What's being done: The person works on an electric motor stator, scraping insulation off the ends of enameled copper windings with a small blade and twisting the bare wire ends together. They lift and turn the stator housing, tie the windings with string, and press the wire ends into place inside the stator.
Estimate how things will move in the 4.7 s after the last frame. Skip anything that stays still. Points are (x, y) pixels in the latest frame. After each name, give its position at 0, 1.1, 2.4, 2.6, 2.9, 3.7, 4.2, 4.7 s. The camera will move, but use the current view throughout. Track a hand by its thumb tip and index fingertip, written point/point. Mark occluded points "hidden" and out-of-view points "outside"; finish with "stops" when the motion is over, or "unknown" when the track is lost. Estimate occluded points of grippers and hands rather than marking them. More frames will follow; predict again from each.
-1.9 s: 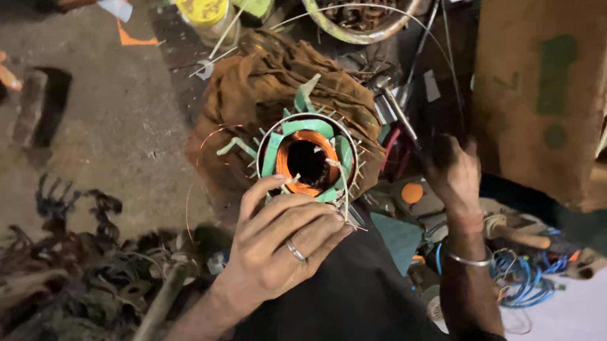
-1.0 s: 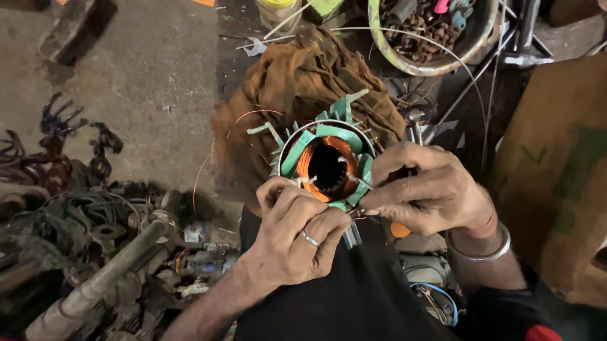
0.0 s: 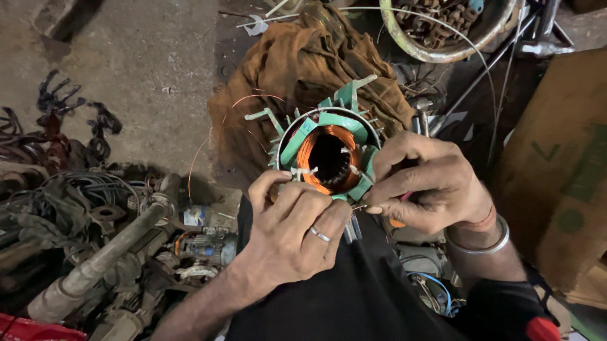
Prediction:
white sleeved wire lead: (360, 207) (370, 187) (349, 224) (350, 221) (352, 222) (350, 223) (348, 222) (347, 220)
left hand: (342, 210)/(346, 205) (345, 216)/(344, 212) (339, 245)/(337, 220) (334, 234)/(335, 225) (335, 229)/(333, 226) (340, 227)/(336, 222) (328, 227)/(328, 214) (328, 224)/(328, 218)
right hand: (380, 210)/(376, 199) (377, 212)/(369, 203) (365, 216)/(366, 208) (365, 215)/(367, 207) (367, 216)/(371, 209) (363, 219)/(366, 214) (372, 217)/(371, 210) (369, 217)/(369, 212)

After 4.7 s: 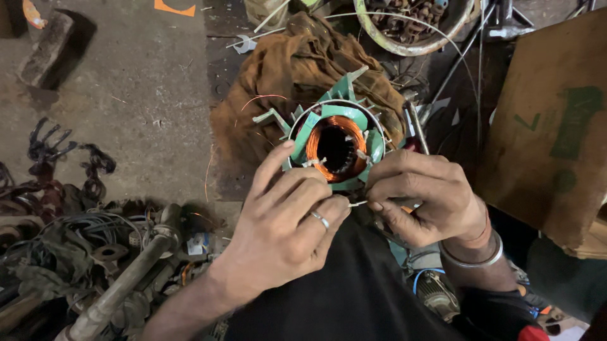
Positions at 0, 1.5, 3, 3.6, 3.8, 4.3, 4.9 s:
white sleeved wire lead: (358, 204) (364, 200) (359, 169) (367, 171) (363, 169) (360, 170) (369, 188)
left hand: (340, 210)/(340, 203) (354, 207)/(345, 192) (336, 182)/(329, 169) (348, 189)/(341, 172) (341, 192)/(332, 172) (332, 187)/(325, 174) (339, 207)/(338, 192)
right hand: (377, 198)/(377, 194) (369, 197)/(375, 186) (391, 162)/(390, 150) (387, 166)/(394, 153) (386, 163)/(395, 154) (382, 162)/(389, 149) (393, 174)/(398, 151)

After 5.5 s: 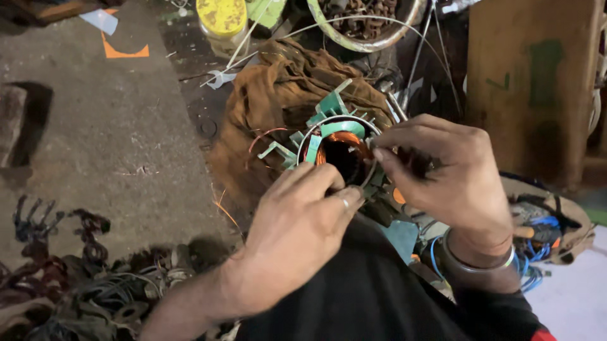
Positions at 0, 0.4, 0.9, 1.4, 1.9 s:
white sleeved wire lead: (369, 177) (370, 177) (373, 170) (375, 164) (375, 164)
left hand: (352, 211)/(356, 198) (352, 228)/(354, 201) (346, 236)/(352, 216) (349, 242)/(338, 219) (365, 244)/(277, 167)
right hand: (383, 154)/(383, 140) (383, 172)/(377, 141) (367, 171)/(365, 143) (414, 134)/(412, 113) (338, 75)/(308, 87)

